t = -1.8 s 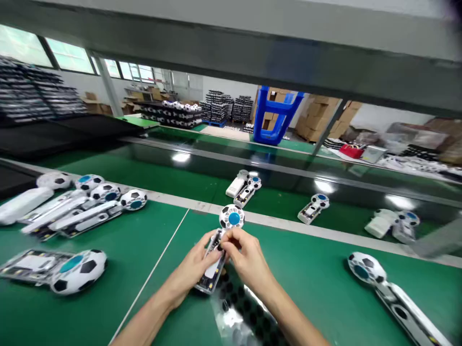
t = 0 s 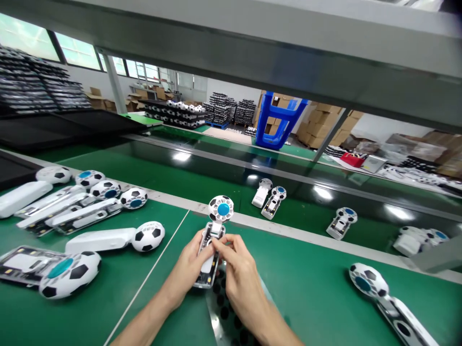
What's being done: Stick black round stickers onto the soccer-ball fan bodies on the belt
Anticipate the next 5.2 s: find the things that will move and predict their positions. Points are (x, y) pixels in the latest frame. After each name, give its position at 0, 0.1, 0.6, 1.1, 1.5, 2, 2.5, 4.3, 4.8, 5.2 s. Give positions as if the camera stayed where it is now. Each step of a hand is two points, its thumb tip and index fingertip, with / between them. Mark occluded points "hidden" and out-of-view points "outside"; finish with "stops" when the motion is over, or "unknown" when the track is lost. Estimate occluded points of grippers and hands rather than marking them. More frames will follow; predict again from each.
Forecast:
soccer-ball handheld fan: (213, 241) (212, 238) (209, 196) stops
soccer-ball handheld fan: (118, 237) (118, 237) (118, 237) (134, 231) (214, 246) (221, 249) (225, 245) (209, 197) stops
soccer-ball handheld fan: hidden hidden hidden hidden hidden hidden hidden (140, 234) (193, 244) (224, 267)
black round sticker: hidden hidden hidden hidden (238, 241) (228, 250) (223, 253) hidden hidden hidden
right hand: (226, 255)/(206, 240) (230, 250)/(216, 231) (212, 269)/(209, 265) (217, 256)/(217, 260) (239, 239)/(239, 238) (231, 249)/(230, 255) (230, 252)/(225, 260) (227, 273)/(221, 273) (234, 252)/(235, 253) (233, 258)/(230, 267)

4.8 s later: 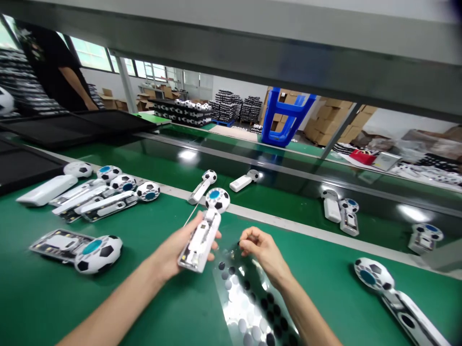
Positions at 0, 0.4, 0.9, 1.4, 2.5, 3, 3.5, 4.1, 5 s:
soccer-ball handheld fan: (204, 231) (228, 255) (229, 255) (230, 253) (221, 206) (284, 184) stops
soccer-ball handheld fan: hidden (153, 231) (153, 231) (153, 231) (153, 231) (153, 231) (172, 227) (220, 236) (228, 245)
black round sticker: (239, 243) (235, 248) (229, 256) (228, 256) hidden hidden hidden hidden hidden
black round sticker: hidden hidden hidden hidden hidden hidden hidden (238, 241) (227, 250)
left hand: (208, 216)/(214, 226) (240, 263)/(237, 231) (235, 267)/(230, 226) (235, 264)/(229, 225) (220, 202)/(223, 197) (168, 204)/(173, 196) (161, 234)/(169, 218) (217, 230)/(226, 233) (232, 259)/(235, 230)
right hand: (240, 241)/(242, 243) (240, 246)/(237, 253) (237, 255)/(233, 262) (237, 255)/(232, 261) (240, 250)/(233, 238) (226, 267)/(222, 265) (223, 262)/(221, 261) (239, 240)/(239, 238) (234, 249)/(229, 255)

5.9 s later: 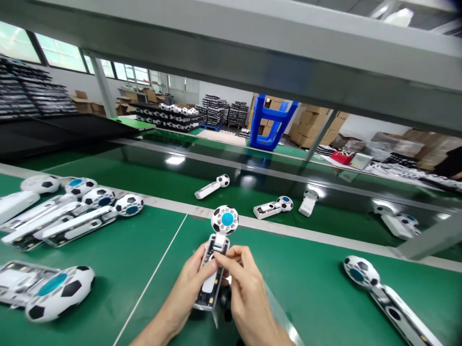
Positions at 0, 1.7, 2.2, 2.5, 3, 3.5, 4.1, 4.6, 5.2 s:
soccer-ball handheld fan: (215, 258) hidden hidden (244, 190) stops
soccer-ball handheld fan: (43, 289) hidden hidden hidden (189, 276) (164, 250) (183, 254) (192, 255) (190, 256)
black round sticker: hidden hidden hidden hidden (211, 287) (204, 268) (193, 252) (187, 262) (187, 262)

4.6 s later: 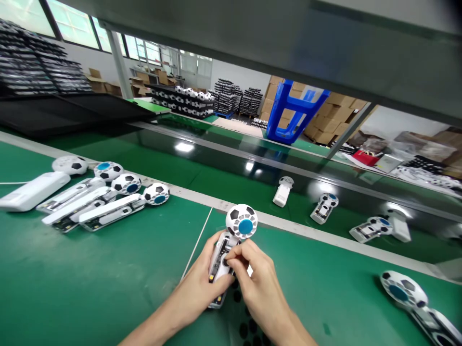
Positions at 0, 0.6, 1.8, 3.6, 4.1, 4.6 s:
soccer-ball handheld fan: (228, 254) (228, 255) (222, 182) (241, 186) stops
soccer-ball handheld fan: (126, 207) (126, 207) (126, 207) (236, 262) (233, 260) (230, 258)
black round sticker: hidden hidden hidden (235, 271) (236, 266) (236, 261)
left hand: (228, 272)/(226, 232) (232, 270)/(226, 230) (228, 178)/(224, 176) (236, 279)/(235, 256) unknown
right hand: (234, 259)/(228, 266) (235, 259)/(226, 268) (239, 273)/(234, 271) (241, 269)/(234, 279) unknown

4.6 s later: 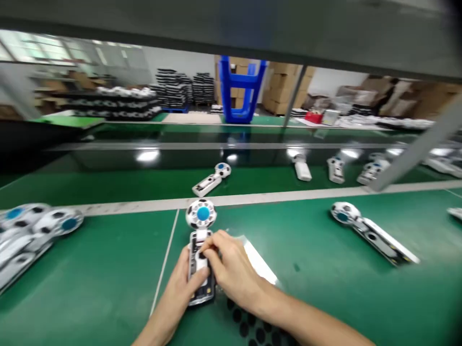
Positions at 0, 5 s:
soccer-ball handheld fan: (201, 252) (295, 176)

